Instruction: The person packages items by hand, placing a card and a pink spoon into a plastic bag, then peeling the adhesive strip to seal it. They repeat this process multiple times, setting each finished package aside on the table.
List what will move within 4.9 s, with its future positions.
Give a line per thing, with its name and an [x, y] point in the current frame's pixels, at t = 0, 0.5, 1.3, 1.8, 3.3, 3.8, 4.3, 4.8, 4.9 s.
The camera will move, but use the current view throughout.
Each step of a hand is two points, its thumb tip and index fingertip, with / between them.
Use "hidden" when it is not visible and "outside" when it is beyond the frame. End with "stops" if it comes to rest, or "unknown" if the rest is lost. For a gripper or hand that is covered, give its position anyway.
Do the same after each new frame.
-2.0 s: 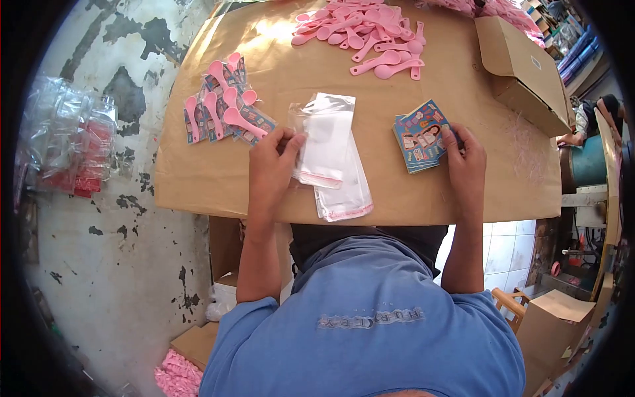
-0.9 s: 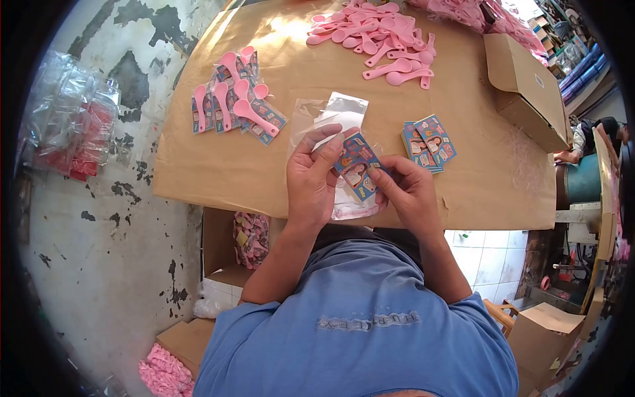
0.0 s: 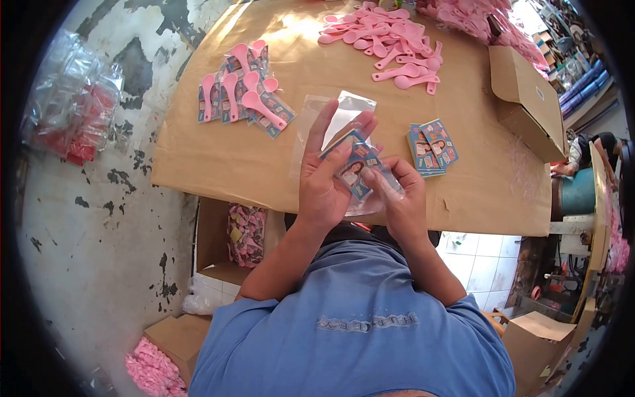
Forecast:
blue picture card: [352, 166] [342, 157] [283, 158] [286, 144] [365, 176] [376, 186] [373, 185] [358, 185] [359, 182]
pink plastic spoon: [416, 80] [416, 80] [413, 82] [351, 171] hidden hidden hidden hidden hidden
clear plastic bag: [367, 174] [365, 179] [284, 159] [284, 145] [365, 167] [380, 173] [374, 174] [360, 173] [361, 175]
left hand: [346, 143]/[332, 100] [349, 141]/[352, 110] [261, 137]/[275, 120] [247, 128]/[266, 107] [374, 165]/[376, 140] [386, 170]/[377, 124] [381, 181]/[379, 124] [359, 166]/[363, 144] [361, 163]/[366, 144]
right hand: [370, 172]/[371, 169] [363, 172]/[374, 161] [435, 88]/[428, 78] [383, 185]/[375, 172] [373, 170]/[380, 124] [405, 143]/[412, 125] [393, 132]/[396, 123] [521, 129]/[516, 116] [533, 129]/[538, 118]

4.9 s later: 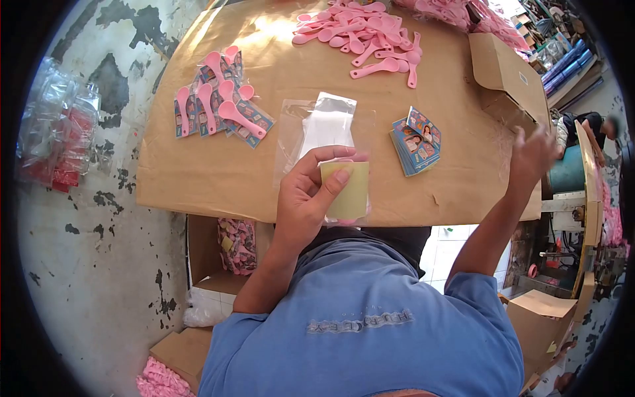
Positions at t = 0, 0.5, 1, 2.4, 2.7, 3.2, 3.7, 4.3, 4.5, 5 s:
blue picture card: [345, 189] [372, 181] [374, 194] [245, 132] stops
blue picture card: hidden hidden hidden [422, 126] [422, 126] [422, 126] [422, 125] [416, 141] [383, 162] [393, 169]
clear plastic bag: [346, 181] [372, 182] [374, 194] [242, 128] stops
clear plastic bag: hidden hidden [340, 130] [318, 143] [318, 152] [274, 144] [312, 160] [317, 150] [339, 143] [370, 148]
left hand: [346, 171]/[350, 150] [376, 167]/[376, 148] [348, 180]/[355, 176] [270, 159]/[289, 168] [312, 149]/[322, 163] [266, 136]/[274, 134] [282, 162]/[299, 158] [307, 150]/[311, 140] [328, 144]/[332, 137] [352, 144]/[355, 145]
right hand: [520, 118]/[525, 107] [405, 164]/[398, 157] [408, 175]/[401, 174] [348, 157]/[348, 150] [345, 172]/[346, 165] [359, 187]/[362, 180] [436, 132]/[440, 118] [435, 148]/[428, 145] [407, 170]/[398, 166] [413, 181]/[408, 177]

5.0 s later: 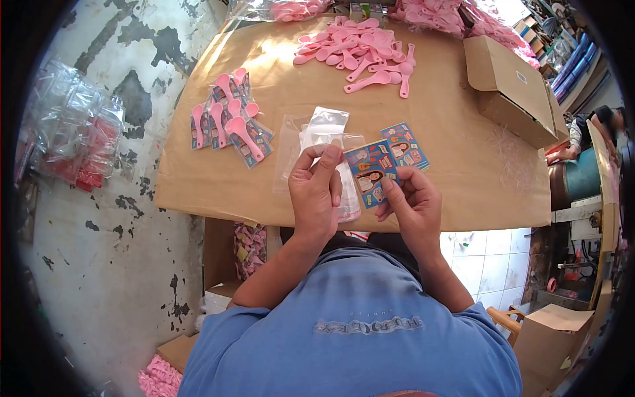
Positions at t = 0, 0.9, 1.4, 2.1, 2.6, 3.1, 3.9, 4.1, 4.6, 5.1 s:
blue picture card: [373, 173] [371, 160] [359, 156] [352, 188] [340, 193] [278, 156] [263, 158] [256, 153] [320, 190] [357, 209]
pink plastic spoon: [369, 81] [369, 81] [369, 81] [369, 81] [369, 81] [369, 81] [399, 123] [373, 166] [334, 200] [351, 200]
clear plastic bag: [335, 149] [358, 143] [360, 151] [354, 198] [358, 227] [282, 154] [269, 161] [265, 159] [337, 223] [370, 245]
left hand: [328, 149]/[333, 150] [371, 169]/[372, 163] [347, 161]/[361, 165] [331, 157]/[329, 116] [346, 186]/[356, 155] [257, 134]/[274, 124] [226, 143]/[245, 126] [217, 143]/[238, 121] [279, 176]/[310, 148] [354, 197]/[376, 180]
right hand: [389, 182]/[385, 178] [389, 164]/[386, 160] [379, 164]/[381, 160] [362, 190]/[367, 191] [359, 205]/[379, 189] [399, 107]/[393, 94] [432, 109]/[428, 102] [412, 164]/[405, 154] [379, 235]/[379, 219] [382, 242]/[417, 206]

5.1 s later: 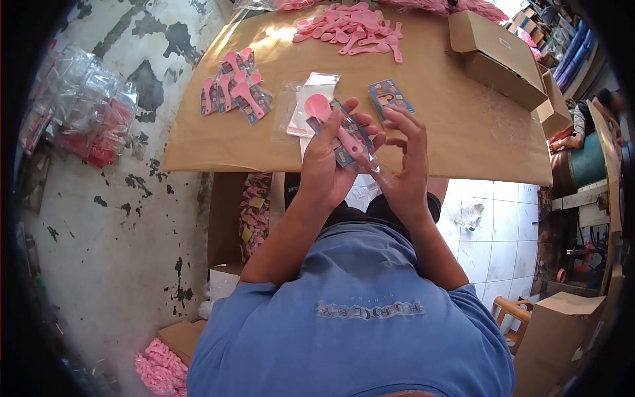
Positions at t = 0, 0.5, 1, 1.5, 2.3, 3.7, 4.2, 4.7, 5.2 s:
blue picture card: [340, 134] [338, 137] [375, 135] [349, 151] [351, 153] [355, 143] [241, 75] [259, 75] [259, 75]
pink plastic spoon: [335, 127] [330, 123] hidden hidden hidden hidden [241, 74] [254, 73] [254, 73]
clear plastic bag: [344, 139] [345, 147] [375, 135] [353, 140] [351, 143] [355, 142] [241, 75] [256, 75] [256, 75]
clear plastic bag: hidden hidden hidden hidden hidden [307, 88] [307, 88] [301, 108] [288, 112]
left hand: [332, 111]/[354, 103] [321, 100]/[352, 97] [333, 88]/[349, 78] [348, 112]/[340, 85] [345, 114]/[347, 100] [338, 123]/[334, 97] [234, 84]/[236, 61] [287, 120]/[303, 134] [301, 113]/[312, 109]
right hand: [362, 155]/[389, 113] [381, 129]/[370, 110] [379, 114]/[378, 91] [371, 102]/[374, 82] [428, 68]/[430, 68] [360, 105]/[363, 86] [339, 118]/[338, 106] [326, 122]/[325, 118] [386, 97]/[398, 91]

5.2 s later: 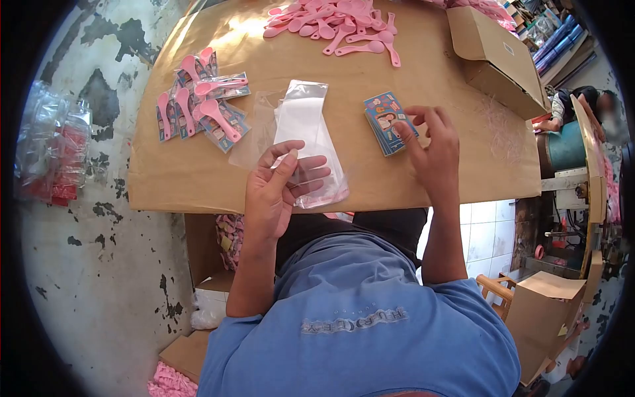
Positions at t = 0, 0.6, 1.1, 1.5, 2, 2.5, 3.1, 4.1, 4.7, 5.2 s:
blue picture card: [390, 121] [400, 108] [352, 151] [340, 168] [324, 161] [309, 181] [269, 165] [260, 168] [267, 142] [303, 161]
pink plastic spoon: [391, 48] [391, 48] [391, 48] [391, 48] [391, 48] [391, 48] [391, 48] [400, 47] [333, 164] [298, 149]
clear plastic bag: [273, 154] [274, 157] [275, 160] [319, 173] [331, 164] [321, 187] [268, 166] [262, 172] [271, 145] [314, 169]
left hand: [292, 156]/[303, 145] [291, 148]/[294, 139] [292, 146]/[292, 137] [314, 156]/[319, 141] [327, 162]/[324, 135] [291, 161]/[276, 118] [246, 142]/[258, 121] [232, 150]/[251, 127] [231, 129]/[249, 105] [277, 139]/[302, 120]
right hand: [395, 128]/[408, 119] [411, 114]/[416, 118] [370, 153]/[367, 154] [362, 170]/[361, 164] [341, 168]/[340, 161] [322, 191]/[333, 189] [354, 180]/[353, 172] [420, 56]/[421, 50] [365, 175]/[359, 166] [331, 181]/[342, 165]

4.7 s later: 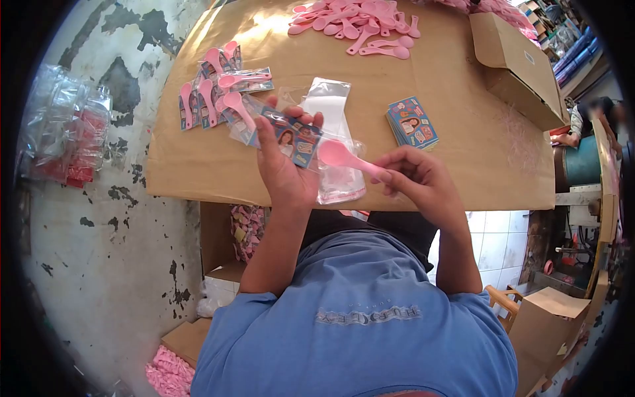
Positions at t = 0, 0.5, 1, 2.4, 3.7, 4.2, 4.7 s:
blue picture card: [289, 137] [322, 158] [320, 162] [344, 184] [354, 196] [351, 196] [354, 189]
pink plastic spoon: [352, 162] [317, 147] [314, 151] hidden hidden hidden hidden
clear plastic bag: [293, 140] [333, 166] [326, 177] [347, 172] [354, 186] stops
left hand: [254, 122]/[273, 99] [299, 134]/[324, 117] [307, 136]/[328, 123] [356, 167]/[344, 123] [361, 188]/[357, 139] [354, 182]/[356, 149] [347, 171]/[355, 153]
right hand: [383, 175]/[378, 166] [349, 178]/[361, 164] [346, 206]/[344, 176] [373, 142]/[373, 125] [377, 148]/[377, 136] [480, 114]/[482, 109] [385, 168]/[380, 158]

